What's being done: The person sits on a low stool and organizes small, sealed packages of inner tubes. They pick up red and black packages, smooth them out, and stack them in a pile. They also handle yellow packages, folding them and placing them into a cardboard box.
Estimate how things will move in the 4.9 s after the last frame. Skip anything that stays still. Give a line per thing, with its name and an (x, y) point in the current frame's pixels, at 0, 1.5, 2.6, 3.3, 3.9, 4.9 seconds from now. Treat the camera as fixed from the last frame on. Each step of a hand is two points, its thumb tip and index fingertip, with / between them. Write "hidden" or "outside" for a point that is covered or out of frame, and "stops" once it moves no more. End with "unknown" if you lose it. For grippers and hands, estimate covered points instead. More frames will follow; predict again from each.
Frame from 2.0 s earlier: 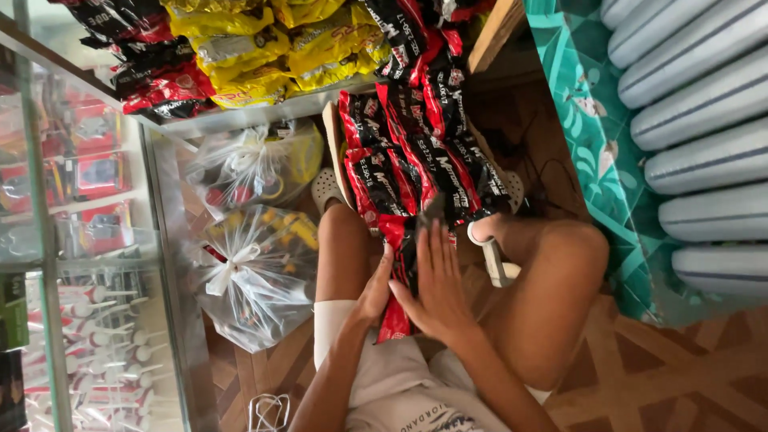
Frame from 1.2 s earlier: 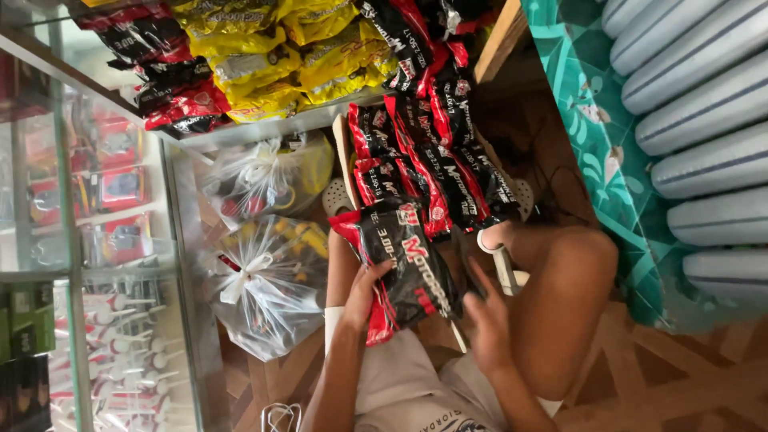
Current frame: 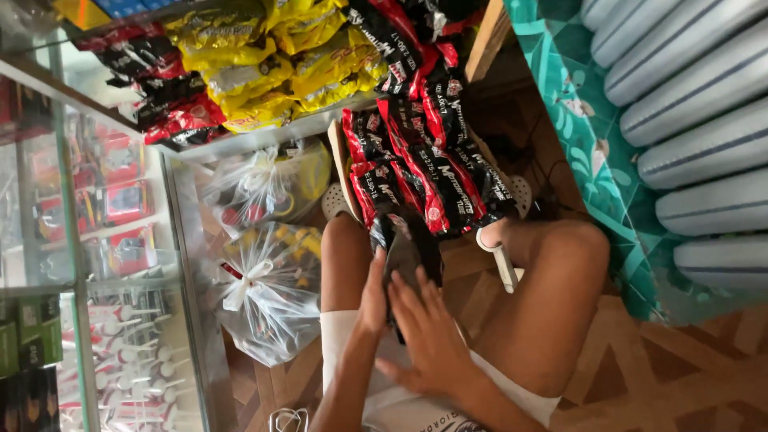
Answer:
red and black inner tube package: (406, 266) (406, 287) (376, 269) (390, 279) (398, 262) (363, 168)
small dark gray cloth: (403, 254) (432, 234) (403, 261) hidden hidden hidden
left hand: (379, 258)/(404, 252) (397, 297)/(402, 278) (369, 292)/(388, 282) (365, 283)/(376, 256) (407, 261)/(401, 237) (377, 169)/(360, 183)
right hand: (378, 360)/(390, 289) (401, 307)/(419, 241) (396, 349)/(412, 284) (431, 318)/(433, 272) (401, 324)/(420, 254) (371, 154)/(402, 166)

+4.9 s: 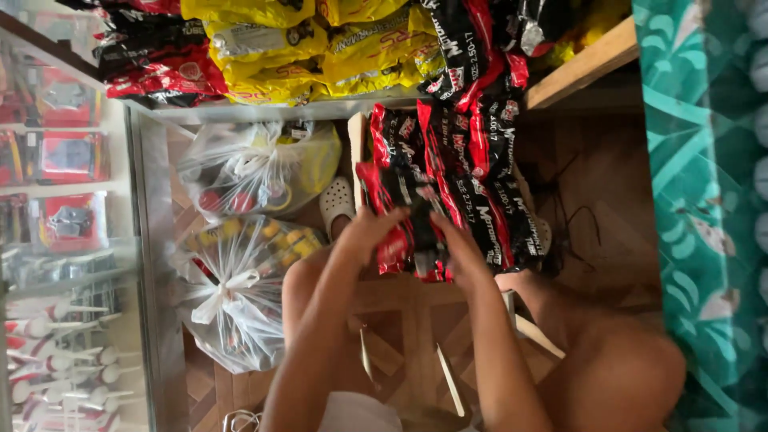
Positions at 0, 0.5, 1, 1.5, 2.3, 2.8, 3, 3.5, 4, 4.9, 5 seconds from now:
red and black inner tube package: (406, 216) (400, 141) (408, 151) stops
red and black inner tube package: (475, 224) (475, 224) (475, 224) (469, 236) (439, 401) (442, 428) (429, 412) (425, 400) (410, 386) (407, 365) (406, 365)
small dark gray cloth: hidden hidden hidden hidden (503, 338) (500, 356) (480, 363) (476, 352) (503, 370) (422, 388) (430, 380)
left hand: (417, 212)/(387, 214) (396, 176)/(371, 144) (401, 205)/(388, 182) (413, 377)/(424, 352) (439, 383)/(434, 326) (433, 421)/(434, 360) (425, 417)/(424, 363) (412, 410)/(419, 354) (396, 388)/(401, 349) (372, 337)/(395, 326) (382, 344)/(400, 325)
right hand: (419, 202)/(443, 210) (414, 174)/(425, 166) (491, 190)/(511, 174) (456, 242)/(498, 230) (436, 429)/(461, 361) (455, 416)/(476, 356) (498, 384)/(489, 353) (480, 410)/(484, 376) (503, 391)/(503, 364) outside/(434, 415) outside/(444, 407)

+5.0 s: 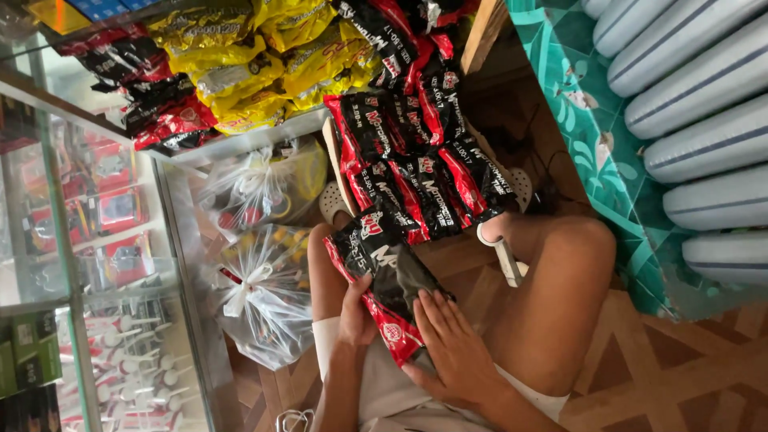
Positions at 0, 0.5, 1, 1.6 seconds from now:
red and black inner tube package: (386, 283) (395, 288) (394, 299) (388, 283)
small dark gray cloth: (402, 283) (393, 252) hidden hidden
left hand: (368, 278)/(383, 263) (364, 284)/(386, 269) (380, 286)/(390, 272) (365, 284)/(340, 227)
right hand: (405, 366)/(418, 302) (378, 352)/(385, 286) (424, 337)/(430, 279) (417, 344)/(426, 284)

